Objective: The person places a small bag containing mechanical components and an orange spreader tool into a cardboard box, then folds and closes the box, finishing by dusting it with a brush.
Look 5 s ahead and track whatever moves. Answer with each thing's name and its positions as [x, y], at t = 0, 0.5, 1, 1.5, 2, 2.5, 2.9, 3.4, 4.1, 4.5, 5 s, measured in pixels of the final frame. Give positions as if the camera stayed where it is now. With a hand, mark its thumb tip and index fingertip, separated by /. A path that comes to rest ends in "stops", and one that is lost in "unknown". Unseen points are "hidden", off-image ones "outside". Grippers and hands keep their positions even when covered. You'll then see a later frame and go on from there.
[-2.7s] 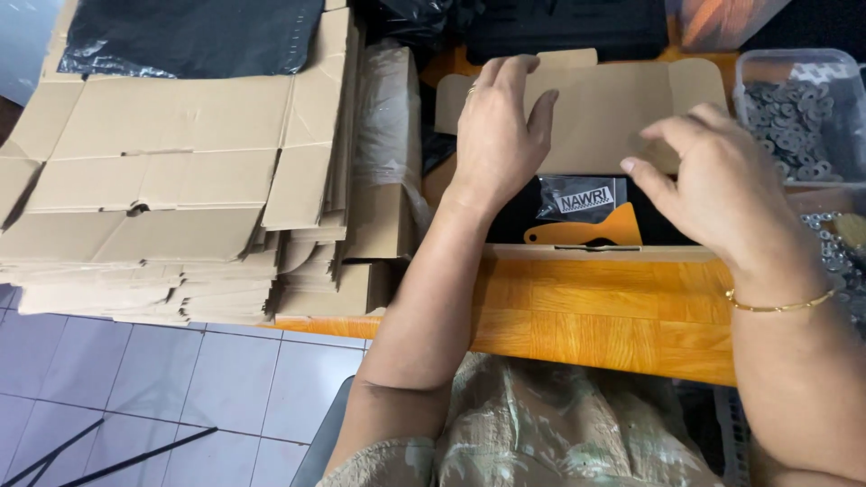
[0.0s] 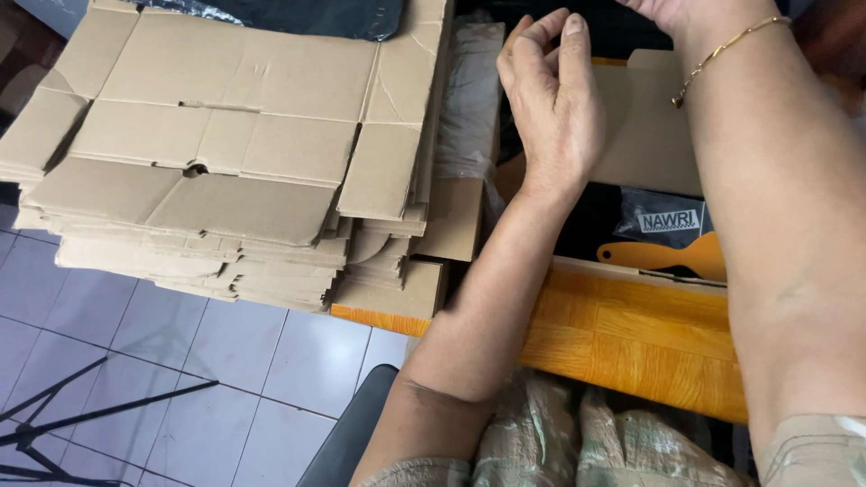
cardboard box with hinged lid: [647, 216] [647, 216] [647, 216] [647, 216] [647, 216] [647, 216] [647, 216] [647, 216] [647, 216] [647, 216] [670, 216]
black plastic package: hidden hidden [706, 70] [723, 180] [685, 237] [674, 234] [695, 236] [696, 241] [699, 241] [696, 242] [670, 240]
left hand: [574, 28]/[570, 21] [584, 33]/[552, 18] [630, 47]/[520, 48] [657, 174]/[638, 77] [590, 216]/[626, 195] [586, 201]/[607, 194] [679, 268]/[667, 234] [653, 256]/[642, 265] [714, 245]/[693, 213] [681, 252]/[677, 238] [599, 130]/[599, 112]

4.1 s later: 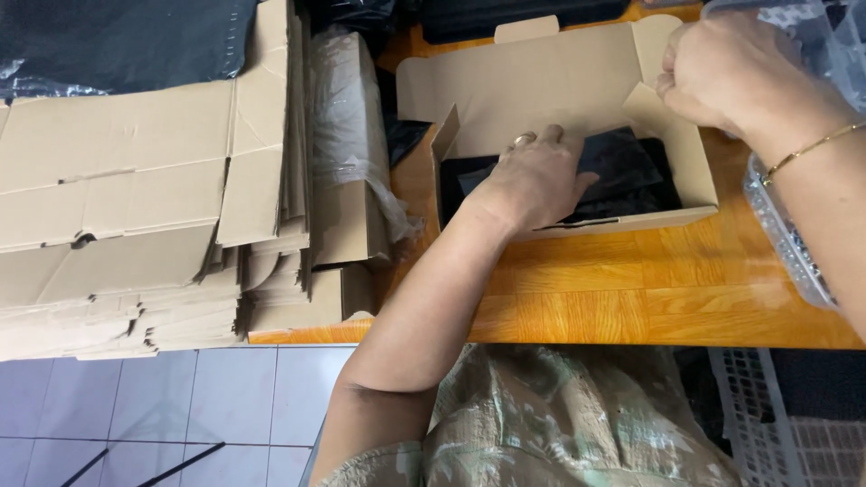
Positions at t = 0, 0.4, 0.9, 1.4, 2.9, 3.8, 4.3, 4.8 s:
black plastic package: [582, 176] [582, 178] [561, 182] stops
left hand: [596, 176]/[576, 152] [574, 191]/[571, 179] [464, 98]/[459, 81] [502, 126]/[486, 126] [511, 135]/[492, 123] [516, 142]/[495, 128] [510, 132]/[496, 130] [515, 144]/[497, 130]
right hand: [659, 82]/[671, 77] [634, 127]/[637, 127] [604, 180]/[632, 124] [630, 103]/[659, 66] [733, 31]/[718, 31] [598, 107]/[664, 124] [637, 88]/[660, 20] [668, 38]/[657, 9]

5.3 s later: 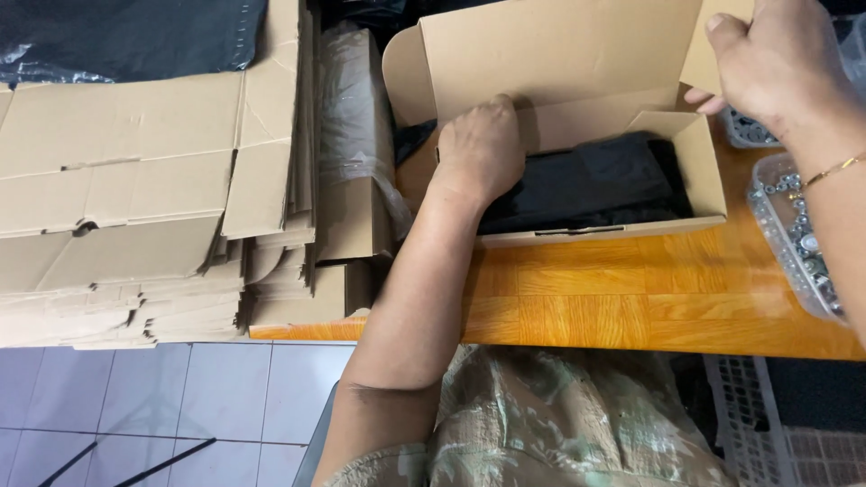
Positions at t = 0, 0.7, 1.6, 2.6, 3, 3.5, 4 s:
left hand: [496, 137]/[503, 127] [495, 75]/[436, 15] [504, 78]/[434, 17] [516, 128]/[470, 48] [464, 143]/[470, 89] [463, 145]/[474, 65] [456, 130]/[469, 103]
right hand: [716, 18]/[722, 2] [715, 92]/[719, 95] [725, 118]/[719, 95] [728, 135]/[753, 94] [735, 132]/[758, 95] [740, 117]/[773, 81] [735, 117]/[763, 83]

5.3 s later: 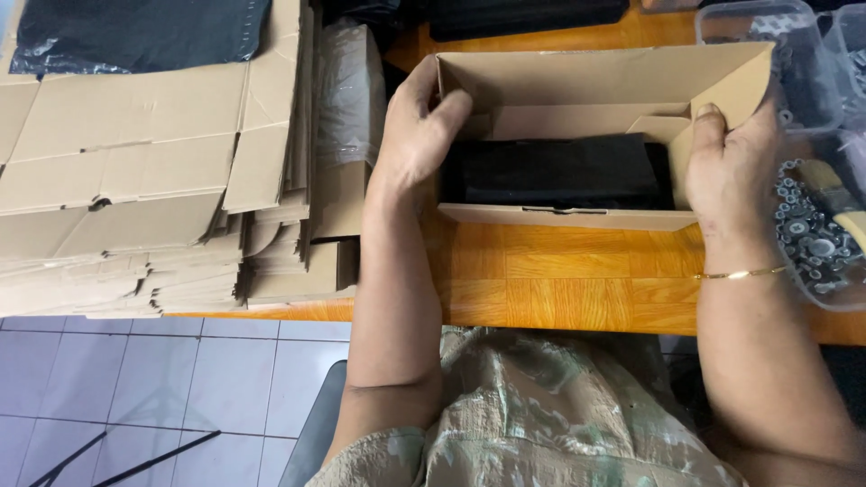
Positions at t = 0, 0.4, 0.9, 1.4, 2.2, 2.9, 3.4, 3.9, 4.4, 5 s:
cardboard box with hinged lid: [571, 142] [574, 140] [571, 138] [574, 142] [573, 156] [577, 163] [578, 162] [575, 158] [573, 157] [558, 133]
left hand: [454, 100]/[450, 103] [459, 129]/[457, 85] [437, 125]/[445, 90] [437, 118]/[460, 76] [458, 102]/[440, 134] [483, 159]/[457, 131] [431, 185]/[442, 158] [439, 206]/[457, 189] [446, 194]/[449, 182] [577, 160]/[551, 147]
right hand: [711, 109]/[737, 68] [702, 111]/[751, 55] [708, 120]/[732, 85] [692, 124]/[726, 88] [757, 135]/[707, 124] [705, 176]/[715, 136] [692, 182]/[711, 138] [677, 188]/[700, 145] [625, 216]/[715, 138] [618, 178]/[696, 87]

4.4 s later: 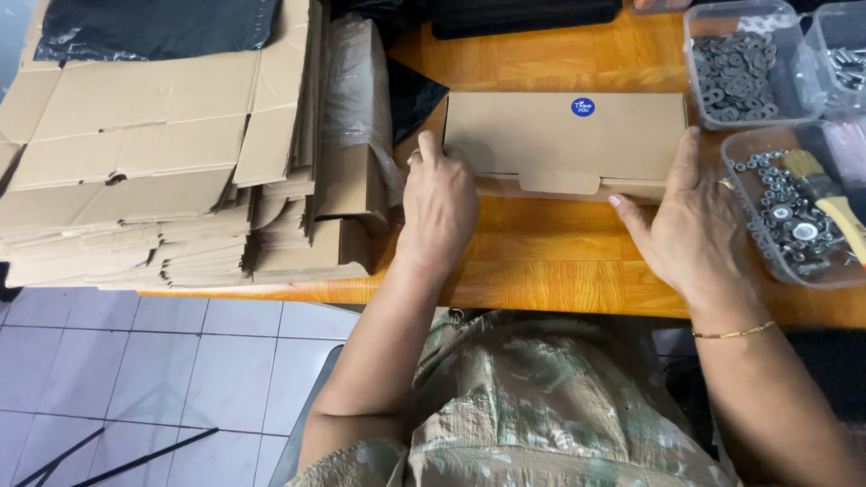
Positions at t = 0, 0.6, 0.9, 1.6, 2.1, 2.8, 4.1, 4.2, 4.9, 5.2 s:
cardboard box with hinged lid: [564, 145] [550, 123] [548, 119] [549, 109] stops
left hand: [443, 181]/[446, 169] [568, 147]/[543, 135] [558, 168]/[555, 136] [548, 140]/[555, 108] [550, 142]/[553, 118] [557, 135]/[553, 124] [573, 135]/[560, 129] [571, 136]/[559, 129] [535, 159]/[551, 123] [539, 164]/[548, 128]
right hand: [614, 202]/[698, 126] [607, 166]/[681, 79] [604, 160]/[627, 84] [589, 146]/[612, 98] [584, 154]/[610, 122] [583, 138]/[579, 138] [576, 139]/[587, 124] [576, 140]/[583, 112] [583, 138]/[594, 119] [578, 141]/[591, 130]

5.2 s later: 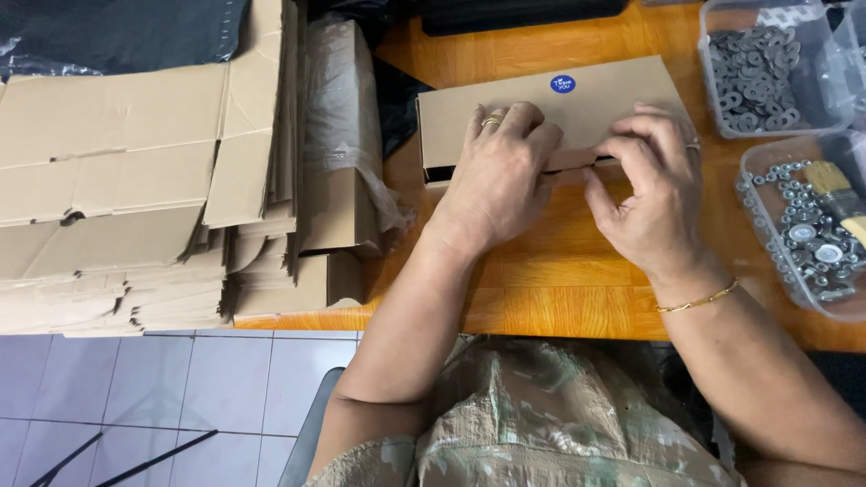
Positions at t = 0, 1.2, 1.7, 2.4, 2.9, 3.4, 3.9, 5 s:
paintbrush with orange-tipped handle: [847, 207] [847, 207] [847, 207] [847, 207] [851, 215] hidden hidden [586, 122]
left hand: [541, 184]/[550, 146] [516, 168]/[518, 166] [533, 194]/[531, 136] [544, 170]/[528, 166] [543, 141]/[482, 89] [543, 135]/[486, 84] [525, 115]/[496, 83] [523, 127]/[494, 82]
right hand: [585, 165]/[599, 156] [585, 162]/[590, 162] [575, 172]/[609, 140] [585, 185]/[615, 146] [781, 193]/[815, 172] unknown

